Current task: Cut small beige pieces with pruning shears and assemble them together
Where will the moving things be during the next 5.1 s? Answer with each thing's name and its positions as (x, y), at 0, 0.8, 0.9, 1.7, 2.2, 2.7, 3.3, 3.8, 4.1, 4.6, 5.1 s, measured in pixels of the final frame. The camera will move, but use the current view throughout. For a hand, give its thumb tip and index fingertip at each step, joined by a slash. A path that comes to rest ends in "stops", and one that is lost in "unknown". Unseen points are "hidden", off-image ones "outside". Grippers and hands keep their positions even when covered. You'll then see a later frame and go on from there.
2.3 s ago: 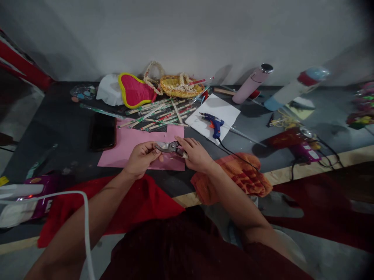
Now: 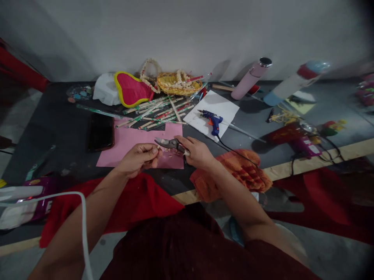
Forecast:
pruning shears with red and black handles: (174, 145) (175, 143) (175, 143) (174, 143) (187, 130) (186, 135) stops
small beige stick piece: (158, 148) (158, 144) (157, 144) (159, 148) (143, 135) (163, 149) (166, 153) (168, 154) (168, 153) (163, 146) (162, 145)
small beige stick piece: (187, 152) (187, 150) (186, 151) (187, 150) (194, 139) (185, 144) (172, 151) (173, 153) (173, 153) (178, 146) (176, 143)
left hand: (162, 149)/(161, 156) (160, 147)/(162, 150) (159, 146)/(161, 149) (164, 150)/(161, 153) (147, 143)/(148, 148) (164, 151)/(164, 151) (166, 156)/(168, 154) (163, 155)/(169, 154) (163, 156)/(170, 154) (161, 149)/(164, 145) (161, 148)/(162, 145)
right hand: (183, 150)/(175, 137) (183, 150)/(176, 136) (183, 150)/(176, 137) (186, 149)/(176, 135) (188, 142)/(188, 125) (186, 141)/(189, 132) (172, 153)/(174, 160) (175, 150)/(175, 158) (176, 151)/(176, 158) (179, 145)/(177, 149) (181, 145)/(174, 143)

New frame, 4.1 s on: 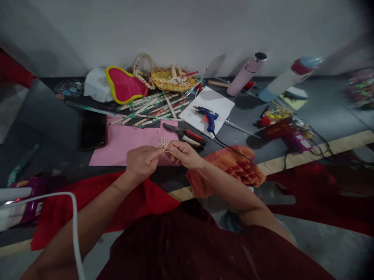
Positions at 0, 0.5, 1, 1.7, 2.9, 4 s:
small beige stick piece: (162, 150) (157, 143) (157, 143) (157, 145) (158, 146) (160, 148)
small beige stick piece: (167, 150) (173, 143) (171, 141) (170, 145) (168, 144) (166, 148)
left hand: (157, 153)/(165, 151) (155, 146)/(159, 142) (155, 145)/(156, 142) (157, 146)/(158, 143) (157, 147)/(159, 144) (158, 150)/(162, 147)
right hand: (170, 148)/(170, 155) (174, 142)/(172, 146) (176, 142)/(169, 140) (176, 147)/(169, 148) (169, 146)/(170, 145) (168, 151)/(165, 148)

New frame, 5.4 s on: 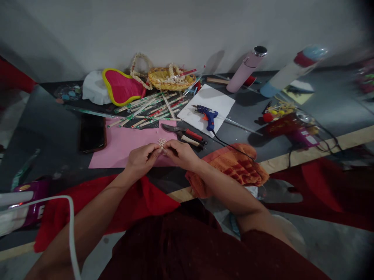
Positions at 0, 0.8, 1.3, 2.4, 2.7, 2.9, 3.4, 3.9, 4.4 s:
pruning shears with red and black handles: (182, 132) (182, 132) (182, 132) (182, 132) (182, 132) (182, 132) (181, 132) (193, 114) (179, 134)
small beige stick piece: (160, 148) (159, 149) (159, 150) (158, 150) (158, 148) (155, 145) (152, 141) (150, 141) (145, 140)
small beige stick piece: (164, 148) (163, 149) (163, 149) (163, 150) (163, 148) (164, 144) (187, 139) (198, 124) (185, 144)
left hand: (161, 151)/(162, 150) (161, 152)/(160, 149) (159, 151)/(159, 150) (160, 151)/(160, 151) (159, 151)/(160, 150) (155, 147)/(155, 147) (151, 144)/(152, 145) (151, 143)/(152, 144) (143, 137)/(146, 139)
right hand: (165, 151)/(163, 150) (165, 151)/(164, 152) (164, 153)/(163, 153) (165, 151)/(163, 152) (166, 151)/(163, 151) (167, 149)/(164, 147) (183, 142)/(188, 139) (188, 127)/(190, 126) (182, 146)/(172, 140)

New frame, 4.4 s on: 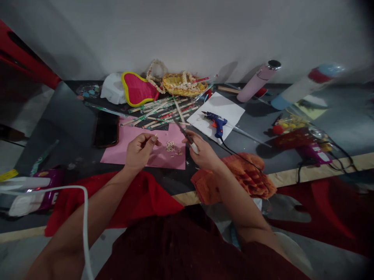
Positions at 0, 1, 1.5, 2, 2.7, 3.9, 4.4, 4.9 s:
pruning shears with red and black handles: (189, 138) (173, 142) (173, 144) (174, 147) (177, 141) (176, 143) (176, 141) (177, 145)
small beige stick piece: (157, 141) (157, 142) (158, 142) (158, 149) (160, 141) (161, 146) (159, 139) (161, 148)
small beige stick piece: (194, 148) (183, 152) (184, 154) (186, 154) (187, 150) (188, 151) (186, 149) (189, 151)
left hand: (156, 138)/(158, 140) (159, 141)/(161, 145) (161, 144)/(162, 150) (164, 150)/(164, 152) (161, 144)/(162, 144) (163, 148)/(165, 151) (161, 144)/(162, 142) (164, 149)/(164, 152)
right hand: (191, 150)/(183, 143) (185, 154)/(176, 144) (180, 153)/(175, 138) (179, 154)/(175, 137) (182, 150)/(179, 135) (185, 151)/(178, 135) stops

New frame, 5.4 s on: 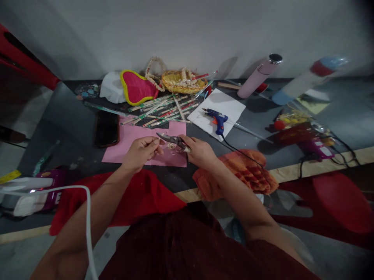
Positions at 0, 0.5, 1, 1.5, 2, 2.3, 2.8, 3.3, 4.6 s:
pruning shears with red and black handles: (176, 141) (177, 143) (176, 139) (186, 132) (190, 129) stops
small beige stick piece: (160, 140) (162, 146) (159, 138) (159, 140) (166, 145) (170, 150) (170, 153) (165, 143) (167, 146)
small beige stick piece: (187, 149) (190, 150) (187, 147) (194, 141) (194, 136) (176, 150) (175, 153) (179, 144) (178, 145)
left hand: (162, 142)/(163, 145) (166, 148)/(165, 155) (161, 142)/(163, 146) (161, 146)/(161, 153) (167, 147)/(168, 150) (168, 153)/(170, 152) (167, 153)/(172, 152) (163, 144)/(165, 143) (166, 149)/(167, 146)
right hand: (186, 149)/(179, 137) (187, 150)/(178, 134) (184, 147)/(180, 132) (188, 142)/(187, 125) (191, 135)/(191, 132) (177, 148)/(176, 159) (177, 150)/(176, 160) (184, 144)/(180, 143) (181, 146)/(178, 144)

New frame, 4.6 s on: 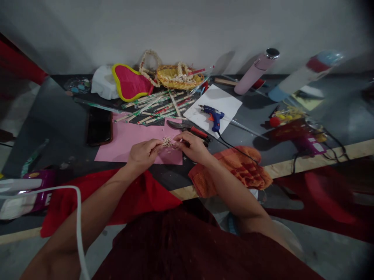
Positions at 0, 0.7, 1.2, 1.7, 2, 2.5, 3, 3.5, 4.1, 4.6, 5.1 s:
small beige stick piece: (162, 144) (165, 149) (167, 151) (165, 146) (161, 143) (161, 141) (161, 142) (163, 143) (165, 145) stops
small beige stick piece: (174, 142) (170, 148) (171, 149) (182, 137) (175, 140) (175, 139) (173, 143) (172, 142) (169, 145) stops
left hand: (161, 146)/(163, 144) (164, 150)/(166, 150) (164, 151)/(166, 150) (163, 148)/(164, 147) (161, 147)/(163, 143) (160, 145)/(162, 141) (161, 144)/(162, 141) (161, 146)/(165, 142) (165, 148)/(167, 146) stops
right hand: (176, 144)/(173, 142) (171, 150)/(170, 151) (172, 148)/(172, 150) (184, 139)/(180, 137) (183, 143)/(174, 140) (180, 142)/(173, 138) (179, 145)/(173, 146) (175, 143)/(171, 143) (171, 147)/(171, 144) (168, 150)/(167, 150) (169, 151)/(167, 150)

